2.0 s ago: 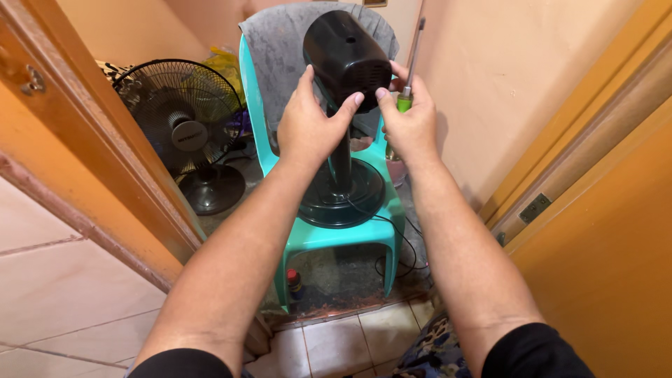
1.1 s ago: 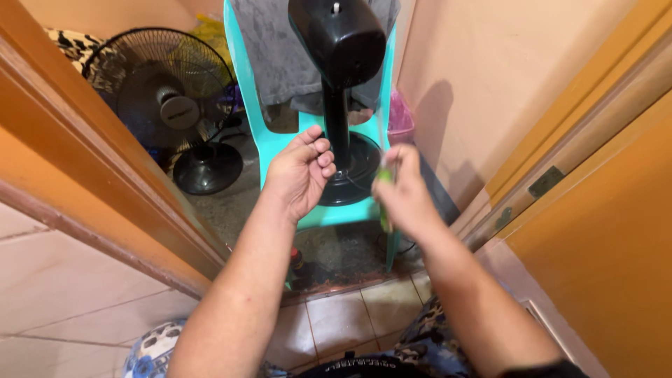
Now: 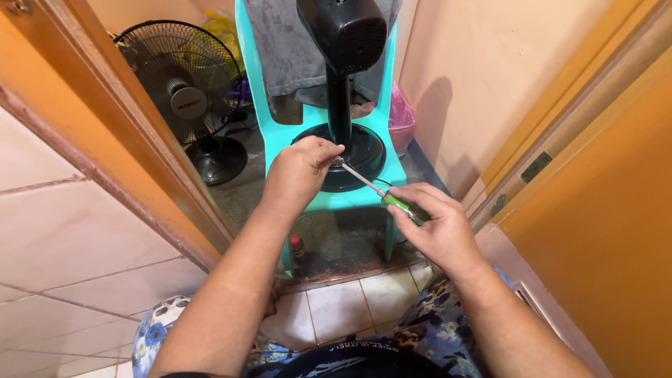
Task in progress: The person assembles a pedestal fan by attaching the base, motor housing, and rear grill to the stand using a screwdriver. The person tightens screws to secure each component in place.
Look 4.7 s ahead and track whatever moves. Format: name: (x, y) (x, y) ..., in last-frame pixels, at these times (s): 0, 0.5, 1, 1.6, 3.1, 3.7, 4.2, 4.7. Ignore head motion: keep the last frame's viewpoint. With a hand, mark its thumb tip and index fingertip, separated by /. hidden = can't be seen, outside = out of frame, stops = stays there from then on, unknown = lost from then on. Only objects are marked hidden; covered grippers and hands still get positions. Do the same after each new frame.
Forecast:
green-handled screwdriver: (386, 197) (386, 196) (390, 196) (403, 164) (398, 120) (398, 115) (400, 111) (404, 98)
small metal screw: (339, 161) (341, 159) (346, 160) hidden (359, 62) (366, 55) (368, 53) (370, 40)
left hand: (336, 159)/(343, 148) (332, 158)/(342, 149) (334, 158)/(348, 152) (374, 90)/(379, 80) (349, 65)/(360, 65) (356, 80)/(346, 67) (349, 82)/outside (348, 76)/outside
right hand: (393, 210)/(391, 190) (393, 209)/(392, 189) (400, 207)/(396, 194) (411, 195)/(417, 170) (408, 150)/(412, 122) (405, 149)/(413, 120) (410, 140)/(415, 116) (414, 129)/(419, 103)

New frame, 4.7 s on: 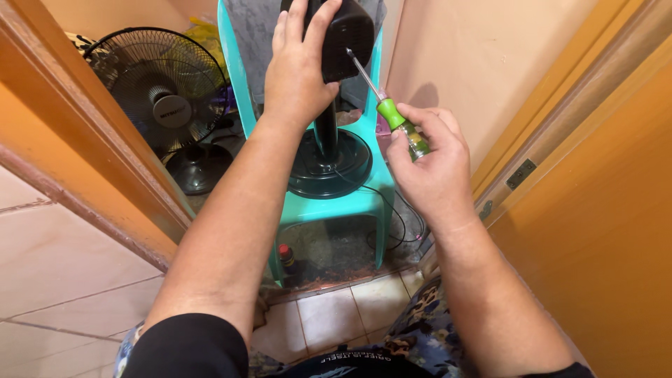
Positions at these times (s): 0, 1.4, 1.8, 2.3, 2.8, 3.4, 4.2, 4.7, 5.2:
green-handled screwdriver: (385, 105) (388, 100) (390, 99) (389, 98) (395, 95) (392, 98) (395, 100) (390, 89) (392, 94)
left hand: (332, 86)/(334, 1) (332, 84)/outside (333, 86)/outside (330, 81)/outside stops
right hand: (396, 135)/(400, 109) (395, 138)/(406, 104) (398, 133)/(415, 104) (392, 132)/(418, 109) (400, 127)/(425, 103) (413, 130)/(433, 129) (406, 125)/(431, 112) (407, 115)/(440, 113) (395, 120)/(433, 116)

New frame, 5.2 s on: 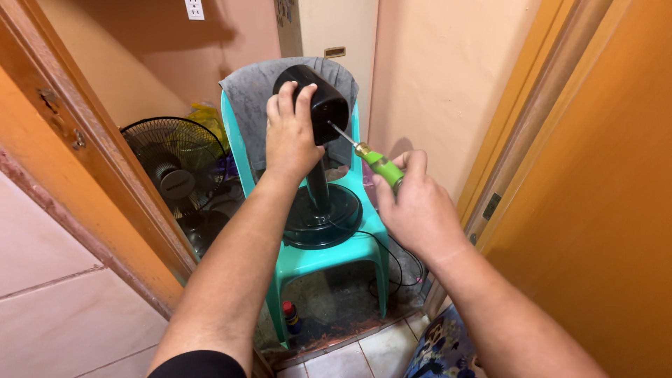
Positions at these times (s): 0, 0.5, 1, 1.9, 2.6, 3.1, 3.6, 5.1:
right hand: (373, 174)/(402, 169) (375, 168)/(395, 177) (377, 170)/(387, 179) (366, 180)/(395, 162) (379, 162)/(391, 162) (372, 159)/(394, 151) (389, 159)/(392, 172) (387, 155)/(381, 185)

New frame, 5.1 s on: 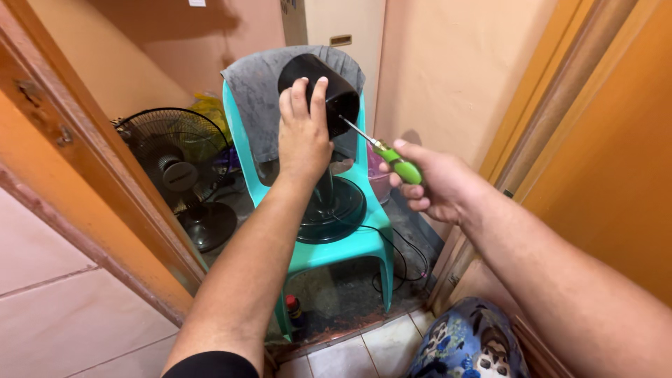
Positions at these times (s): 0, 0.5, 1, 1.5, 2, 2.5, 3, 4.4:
black fan stand with motor housing: (327, 176) (333, 176) (328, 160) (333, 158) (328, 155) (322, 153) (322, 150) (308, 206)
green-handled screwdriver: (383, 150) (397, 170) (396, 241) (386, 223) (365, 216) (365, 201) (363, 197) (336, 300)
left hand: (323, 137)/(323, 80) (343, 149)/(306, 88) (334, 173)/(323, 151) (350, 167)/(323, 156) (344, 161)/(322, 151) (334, 154)/(313, 143) (337, 148)/(312, 138) (301, 322)/(299, 318)
right hand: (397, 147)/(389, 178) (411, 180)/(420, 164) (384, 255)/(384, 252) (368, 239)/(368, 235) (342, 240)/(363, 223) (354, 221)/(369, 211) (353, 209)/(367, 203) (340, 311)/(350, 303)

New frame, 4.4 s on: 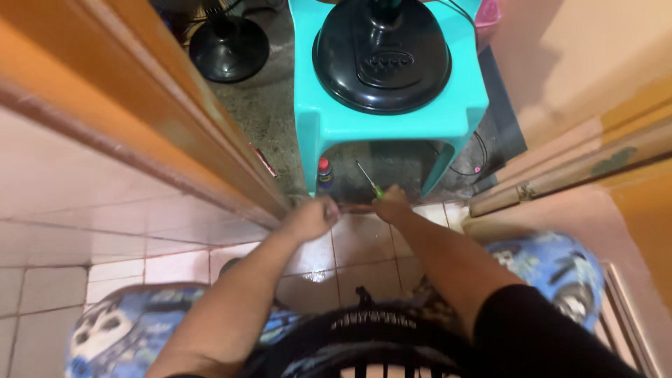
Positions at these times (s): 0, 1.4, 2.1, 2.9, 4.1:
left hand: (336, 214)/(333, 208) (332, 183)/(312, 160) (336, 197)/(331, 189) (341, 198)/(332, 194) (385, 165)/(391, 159)
right hand: (376, 201)/(390, 196) (360, 171)/(367, 156) (335, 184)/(332, 180) (332, 189)/(331, 185) (399, 157)/(401, 149)

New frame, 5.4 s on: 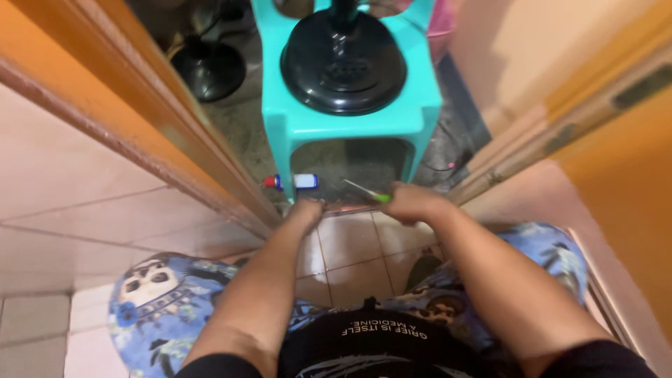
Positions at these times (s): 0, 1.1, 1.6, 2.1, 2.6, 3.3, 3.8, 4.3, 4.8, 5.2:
green-handled screwdriver: (374, 194) (355, 198) (360, 207) (364, 200) (362, 185) hidden hidden hidden (431, 242) (431, 242)
blue spray can with red cap: (293, 182) (326, 187) (323, 193) (330, 171) (325, 172) stops
left hand: (323, 200)/(319, 206) (315, 181)/(291, 176) (334, 200)/(317, 187) (341, 175)/(323, 169) (341, 203)/(343, 204) (446, 150)/(458, 138) outside unknown
right hand: (383, 207)/(395, 201) (345, 208)/(351, 196) (350, 217)/(357, 209) (364, 206)/(367, 199) (359, 193)/(368, 179) (439, 180)/(452, 163) outside unknown

